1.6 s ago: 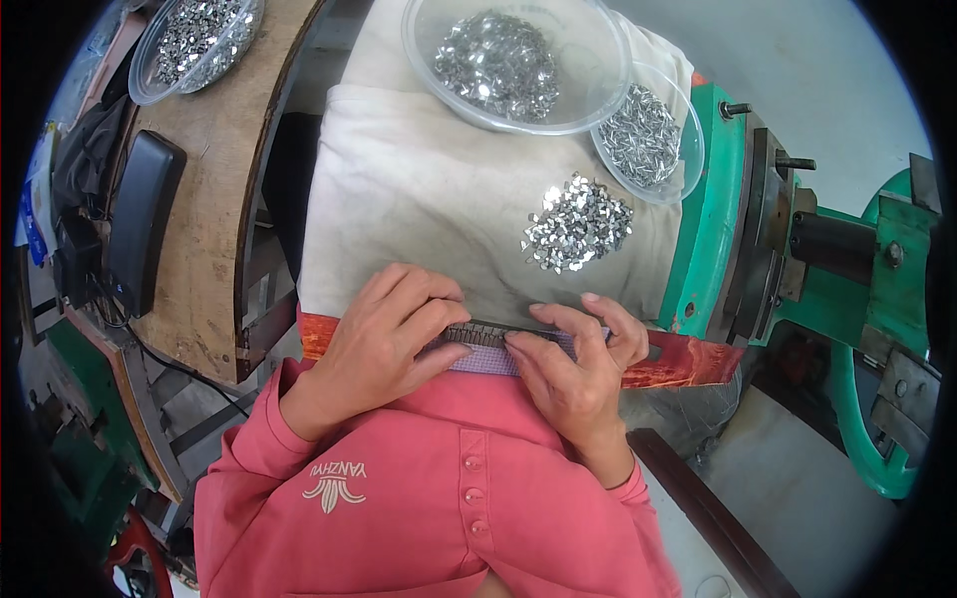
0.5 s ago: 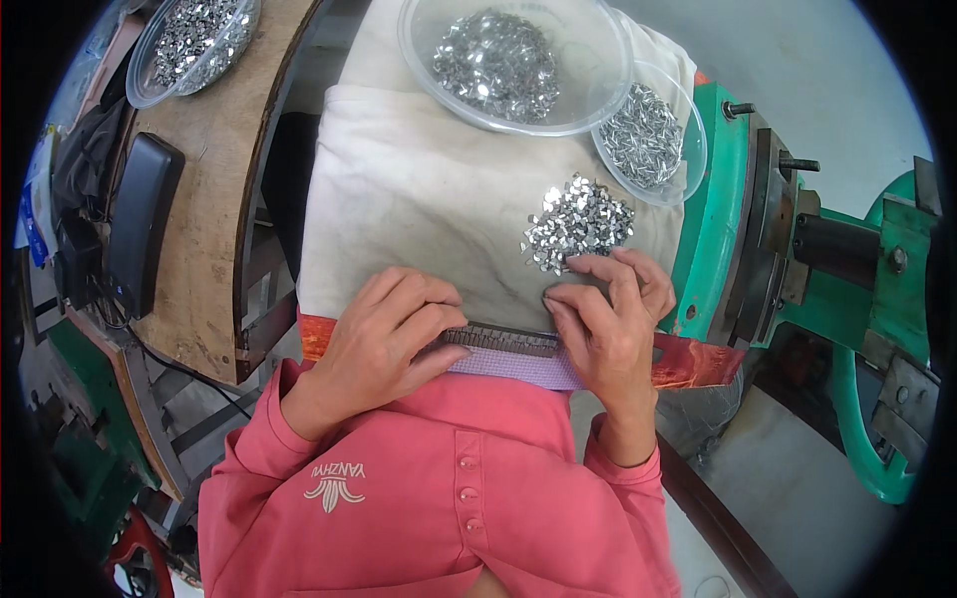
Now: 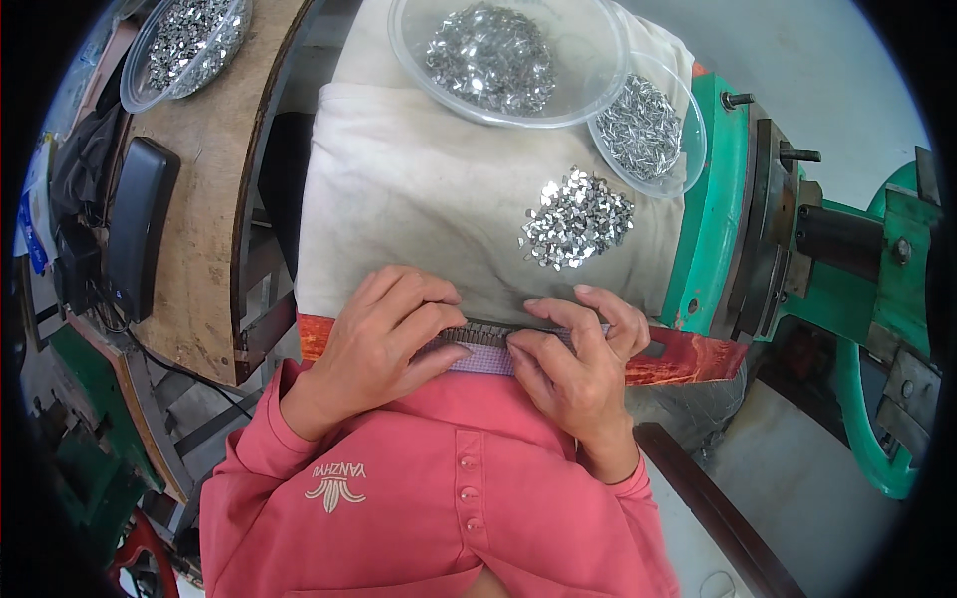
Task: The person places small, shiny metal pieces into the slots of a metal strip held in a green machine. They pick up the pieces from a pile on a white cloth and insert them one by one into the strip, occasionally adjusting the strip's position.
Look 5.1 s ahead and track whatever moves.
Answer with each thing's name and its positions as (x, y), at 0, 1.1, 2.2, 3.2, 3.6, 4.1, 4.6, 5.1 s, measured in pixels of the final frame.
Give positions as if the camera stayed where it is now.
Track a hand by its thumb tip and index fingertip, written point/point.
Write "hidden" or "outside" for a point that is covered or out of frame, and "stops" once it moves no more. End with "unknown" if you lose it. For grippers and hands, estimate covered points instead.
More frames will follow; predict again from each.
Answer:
slotted dark metal strip: (490, 335) (493, 314) stops
small bunch of thin metal pins: hidden hidden (604, 108) (606, 100) (686, 116) (687, 145) (694, 126) (687, 137)
left hand: (453, 353)/(452, 321) (421, 326)/(423, 295) (433, 320)/(436, 278) (559, 327)/(578, 312) (665, 135)/(682, 104) (677, 124)/(677, 121) (684, 115)/(679, 100) (684, 112)/(683, 111)
right hand: (518, 351)/(521, 346) (546, 333)/(561, 313) (595, 117)/(601, 98) (609, 102)/(613, 97) (681, 115)/(675, 114) (695, 118)/(677, 110) (699, 115)/(676, 96) (704, 109)/(682, 105)

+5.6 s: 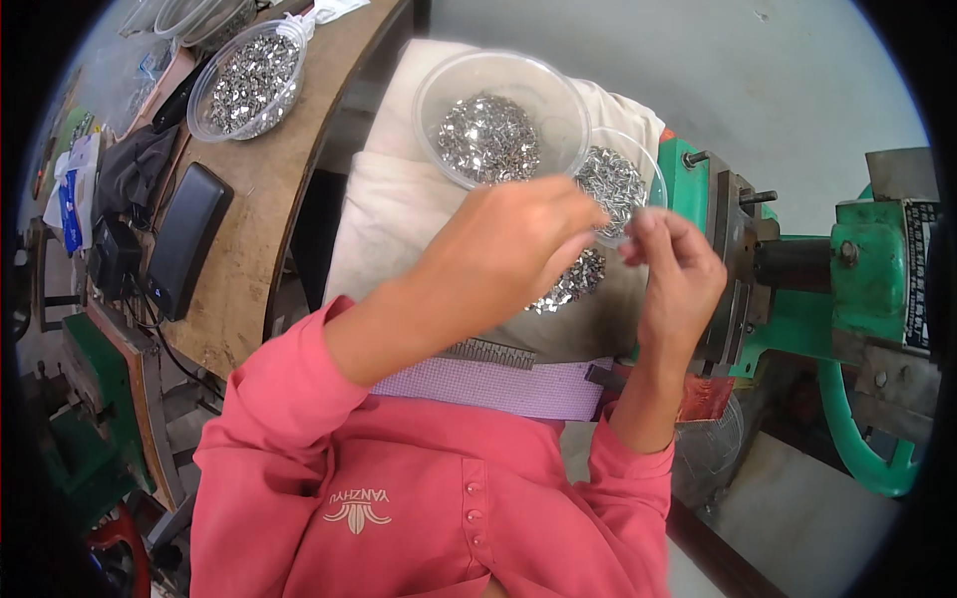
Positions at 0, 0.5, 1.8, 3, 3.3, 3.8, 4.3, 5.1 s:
small bunch of thin metal pins: (628, 239) (477, 317) (438, 340) hidden hidden hidden hidden hidden
left hand: (578, 238)/(588, 218) (445, 370)/(451, 340) (428, 364)/(426, 344) stops
right hand: (638, 212)/(628, 210) (483, 320)/(488, 310) (445, 346)/(450, 334) (454, 349)/(463, 334) (459, 353)/(470, 337) (471, 354)/(482, 339) (480, 351)/(490, 337) (482, 356)/(493, 343)

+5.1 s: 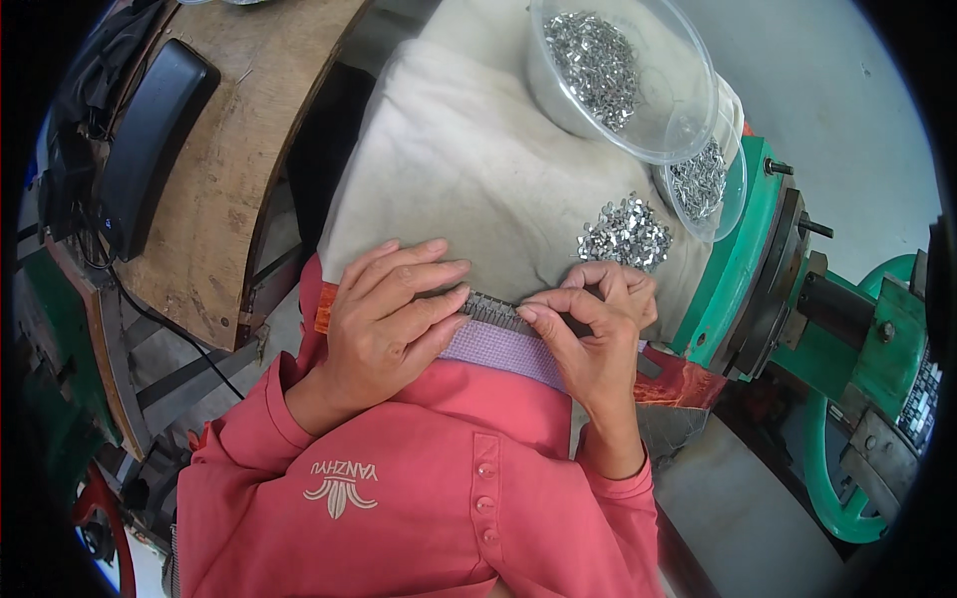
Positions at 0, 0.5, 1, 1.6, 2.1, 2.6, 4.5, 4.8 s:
right hand: (518, 317)/(533, 304) (527, 319)/(537, 305) (529, 321)/(544, 309) (539, 323)/(554, 307) (551, 329)/(563, 315) (546, 326)/(561, 316) (569, 340)/(573, 327) (562, 340)/(565, 328)

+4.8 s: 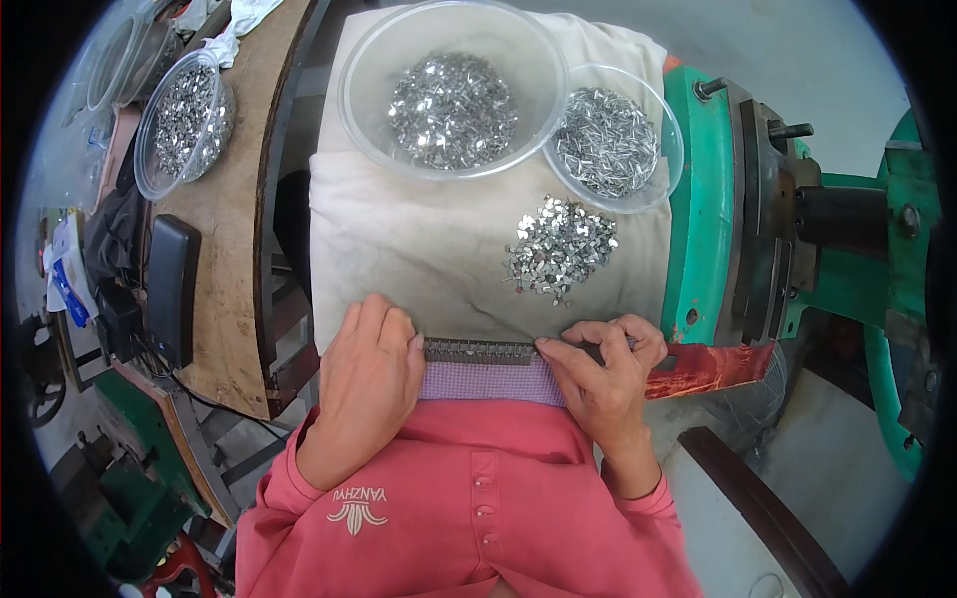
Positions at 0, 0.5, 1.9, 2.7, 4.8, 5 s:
left hand: (410, 342)/(402, 340) (396, 336)/(390, 330) (369, 329)/(367, 320) (395, 353)/(396, 336) stops
right hand: (552, 356)/(544, 346) (540, 360)/(536, 348) (551, 366)/(552, 357) (578, 354)/(580, 345) (548, 370)/(547, 363) (549, 367)/(547, 361)

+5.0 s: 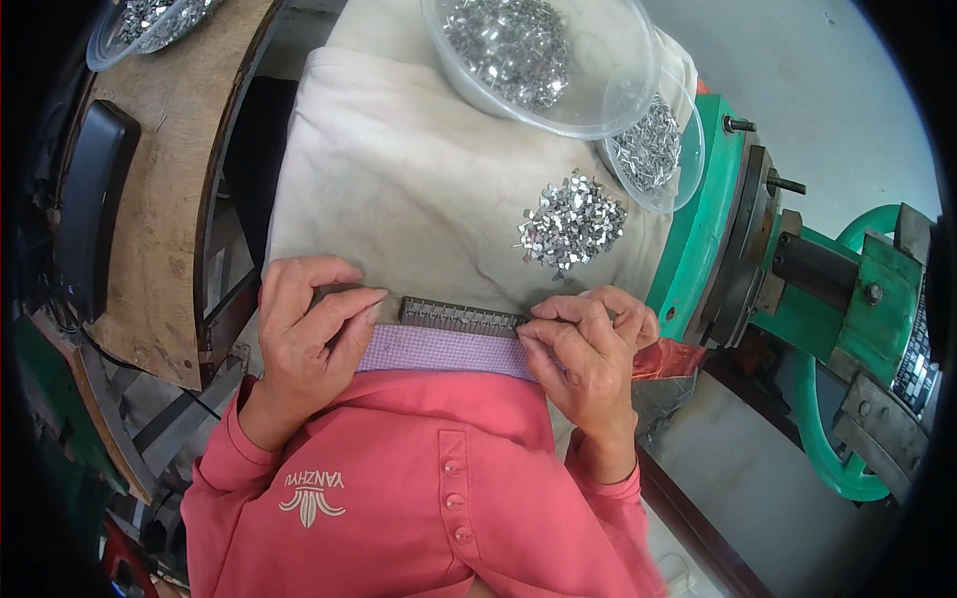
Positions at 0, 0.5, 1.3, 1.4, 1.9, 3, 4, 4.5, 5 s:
right hand: (523, 340)/(528, 335) (538, 339)/(542, 330) (523, 327)/(532, 315) (524, 325)/(531, 315) (528, 329)/(535, 317) (525, 334)/(533, 328) (535, 343)/(538, 337) (539, 341)/(540, 332) (544, 338)/(539, 334)

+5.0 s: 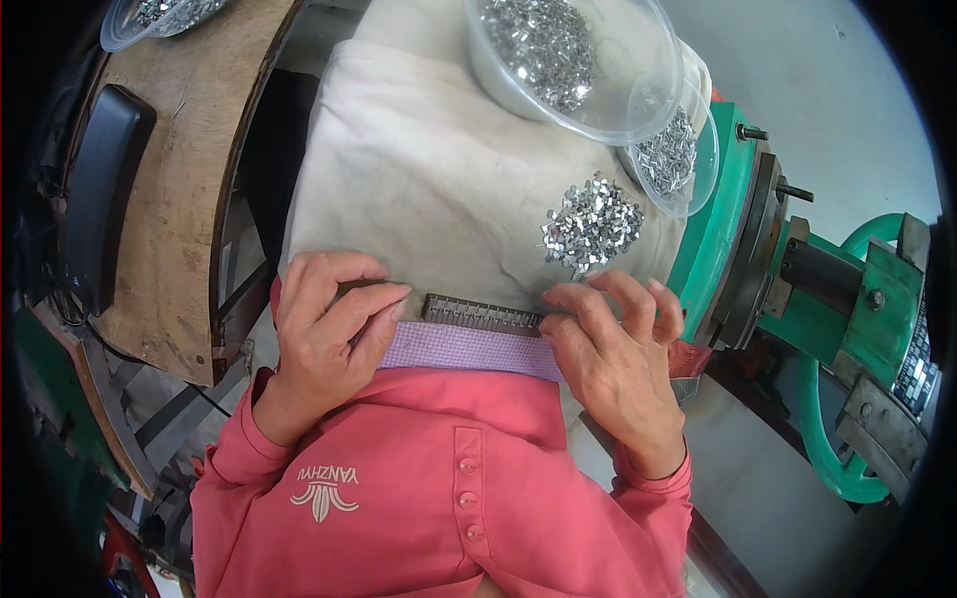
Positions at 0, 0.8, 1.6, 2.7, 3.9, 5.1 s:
right hand: (561, 337)/(556, 333) (554, 334)/(559, 329) (546, 345)/(555, 337) (558, 336)/(580, 312) (538, 342)/(547, 332) (677, 210)/(696, 205)

